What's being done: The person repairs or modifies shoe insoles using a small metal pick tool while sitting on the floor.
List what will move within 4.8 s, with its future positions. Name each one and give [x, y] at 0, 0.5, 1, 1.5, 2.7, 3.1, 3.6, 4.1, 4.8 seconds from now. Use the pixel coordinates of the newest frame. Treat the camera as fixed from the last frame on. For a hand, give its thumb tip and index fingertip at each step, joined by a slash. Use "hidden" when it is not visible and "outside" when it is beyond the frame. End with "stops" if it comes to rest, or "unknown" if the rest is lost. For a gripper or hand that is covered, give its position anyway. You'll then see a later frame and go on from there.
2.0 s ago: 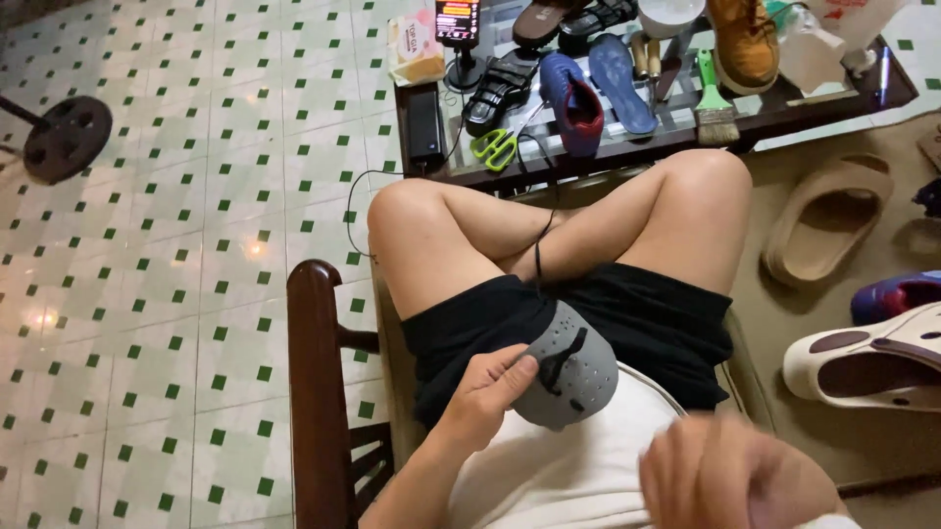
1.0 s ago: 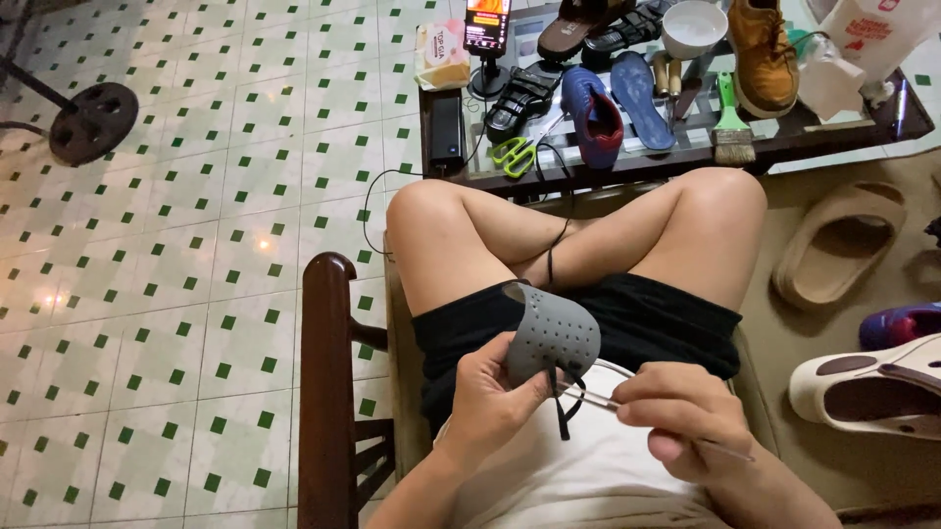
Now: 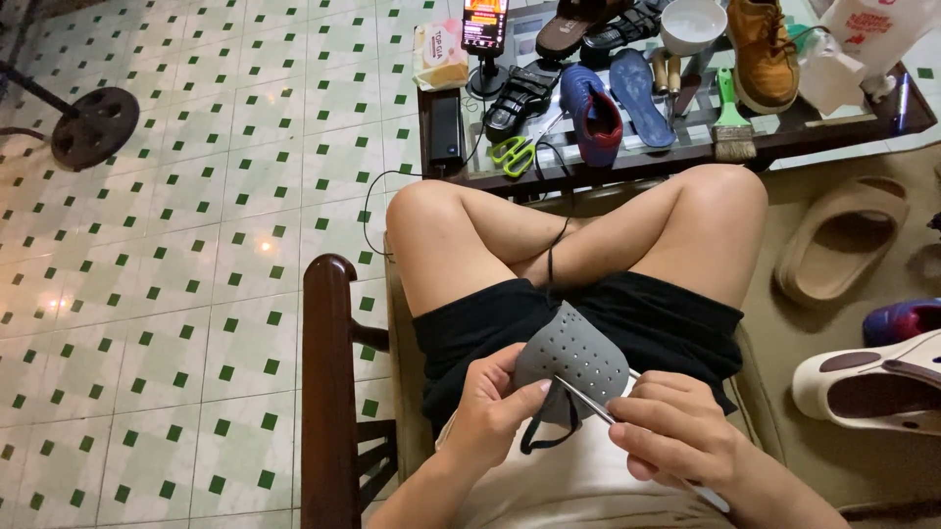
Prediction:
long metal tweezers: [640, 442] [643, 436] [646, 433] [648, 453] [652, 451] [652, 457] [654, 455] [650, 447] [651, 459]
left hand: [545, 391]/[558, 367] [548, 390]/[563, 364] [555, 390]/[565, 378] [554, 393]/[564, 377] [557, 395]/[569, 381] [563, 398]/[574, 385] stops
right hand: [621, 460]/[614, 431] [631, 455]/[617, 429] [636, 449]/[620, 427] [631, 462]/[625, 444] [636, 469]/[627, 442] [635, 472]/[630, 446] [639, 462]/[634, 444] [631, 452]/[624, 437] [634, 479]/[634, 453]

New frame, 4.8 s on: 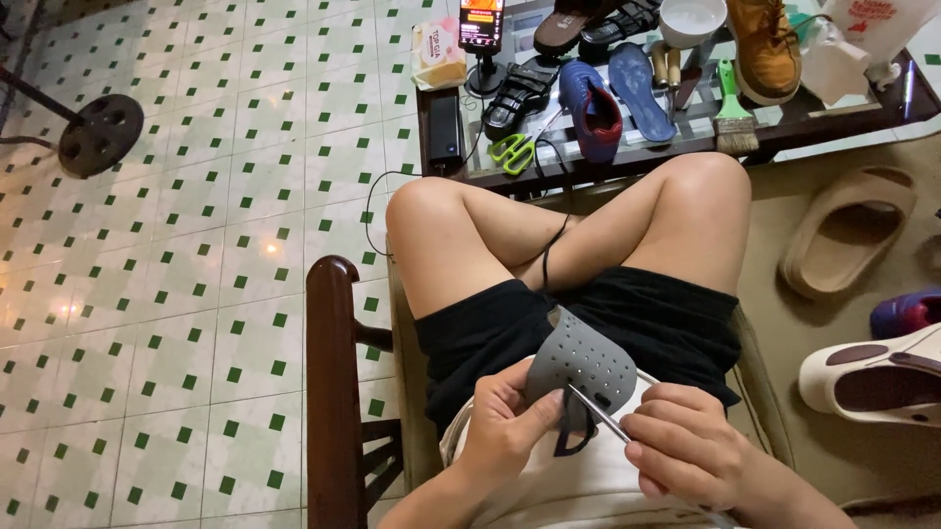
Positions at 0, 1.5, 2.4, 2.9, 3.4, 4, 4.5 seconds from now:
long metal tweezers: [650, 457] [659, 454] [654, 446] [662, 418] stops
right hand: [633, 477]/[632, 451] [643, 463]/[638, 441] [653, 466]/[646, 440] [676, 444]/[653, 415] [675, 438]/[656, 413] [662, 445]/[654, 422] [646, 418]/[638, 406]

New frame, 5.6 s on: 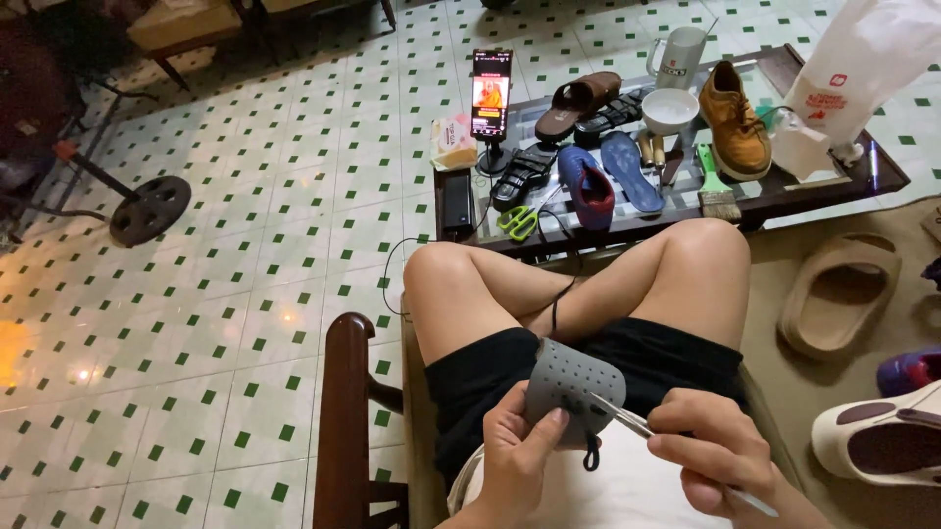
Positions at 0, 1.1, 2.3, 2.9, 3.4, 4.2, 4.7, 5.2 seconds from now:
gray perforated shoe piece with black lace: [575, 391] [576, 387] [568, 387] [568, 389] [572, 394] [589, 428] [591, 430] [591, 422]
long metal tweezers: [681, 453] [658, 448] [639, 442] [642, 445] [645, 441] [671, 440] stops
left hand: [560, 417]/[566, 389] [560, 417]/[571, 398] [560, 420]/[571, 405] [562, 420]/[574, 409] [560, 420]/[576, 405] [566, 439]/[585, 422] [562, 436]/[582, 429] [566, 428]/[585, 422]
right hand: [691, 495]/[651, 446] [645, 468]/[628, 440] [640, 469]/[623, 438] [635, 461]/[622, 439] [647, 464]/[631, 438] [657, 455]/[639, 441] stops

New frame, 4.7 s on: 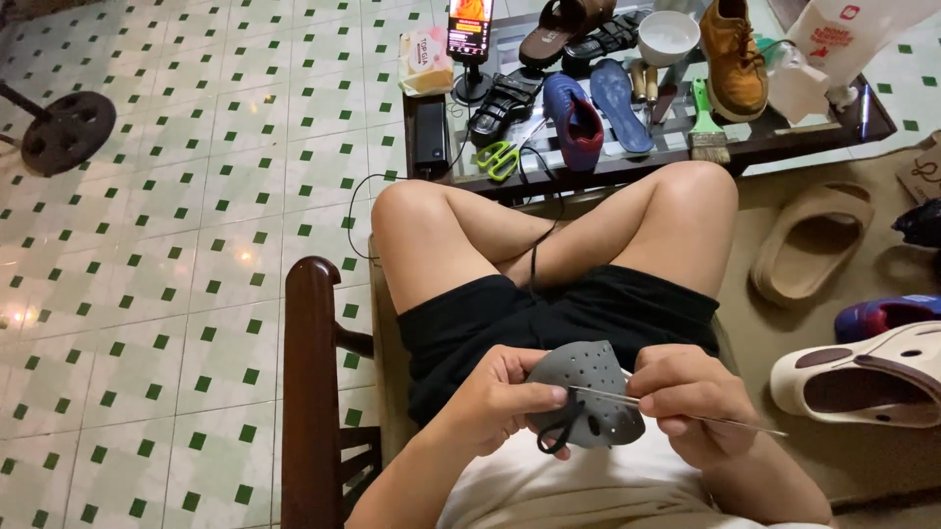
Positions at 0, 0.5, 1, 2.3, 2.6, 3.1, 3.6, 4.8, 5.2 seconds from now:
gray perforated shoe piece with black lace: [587, 392] [587, 384] [583, 375] [561, 374] [561, 370] [557, 372] [555, 372] [562, 369] [564, 368]
long metal tweezers: [675, 410] [677, 408] [680, 414] [654, 443] [661, 439] [658, 434] [645, 439] [658, 426] [653, 427]
right hand: [663, 427]/[641, 410] [659, 420]/[644, 410] [659, 426]/[646, 413] [635, 446]/[629, 433] [635, 432]/[639, 427] [633, 431]/[634, 424] [623, 449]/[618, 429] [640, 424]/[636, 420] [639, 442]/[635, 421]

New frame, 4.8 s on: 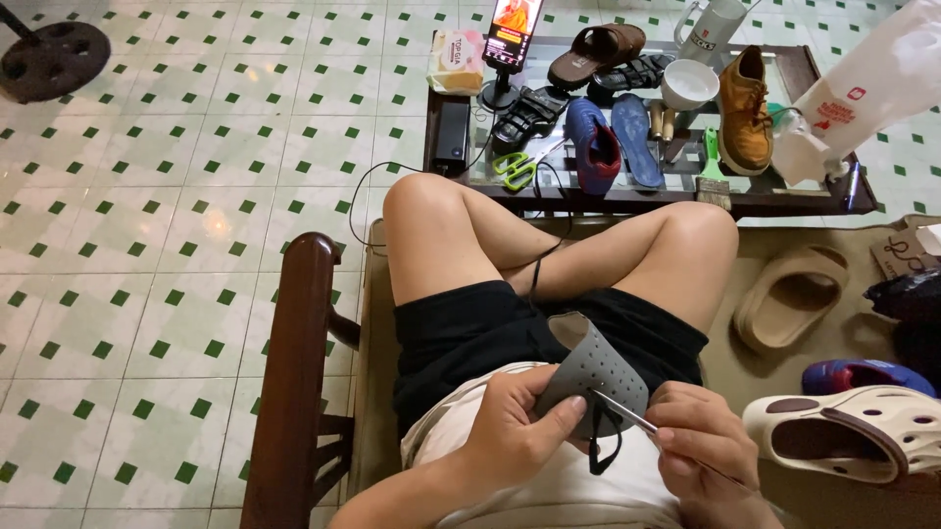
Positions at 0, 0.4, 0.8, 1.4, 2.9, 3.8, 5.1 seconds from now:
long metal tweezers: [681, 444] [681, 443] [686, 441] [684, 438] [685, 429] [685, 423] [686, 406]
right hand: [660, 440]/[661, 435] [665, 456]/[662, 435] [659, 441]/[657, 431] [661, 444]/[654, 426] [655, 430]/[648, 418] [649, 419]/[648, 407] [641, 401]/[636, 390]

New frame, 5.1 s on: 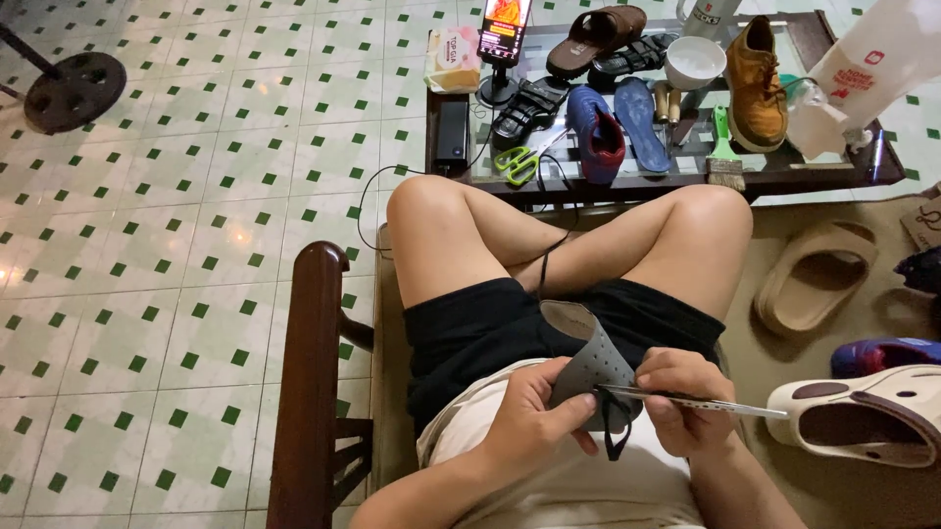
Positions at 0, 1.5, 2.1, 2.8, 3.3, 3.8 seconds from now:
long metal tweezers: [694, 400] [698, 413] [696, 420] [696, 415] [691, 414] [686, 422]
right hand: [647, 396]/[641, 385] [638, 403]/[639, 392] [650, 413]/[640, 395] [646, 407]/[636, 398] [639, 400]/[633, 393] [628, 402]/[628, 393]

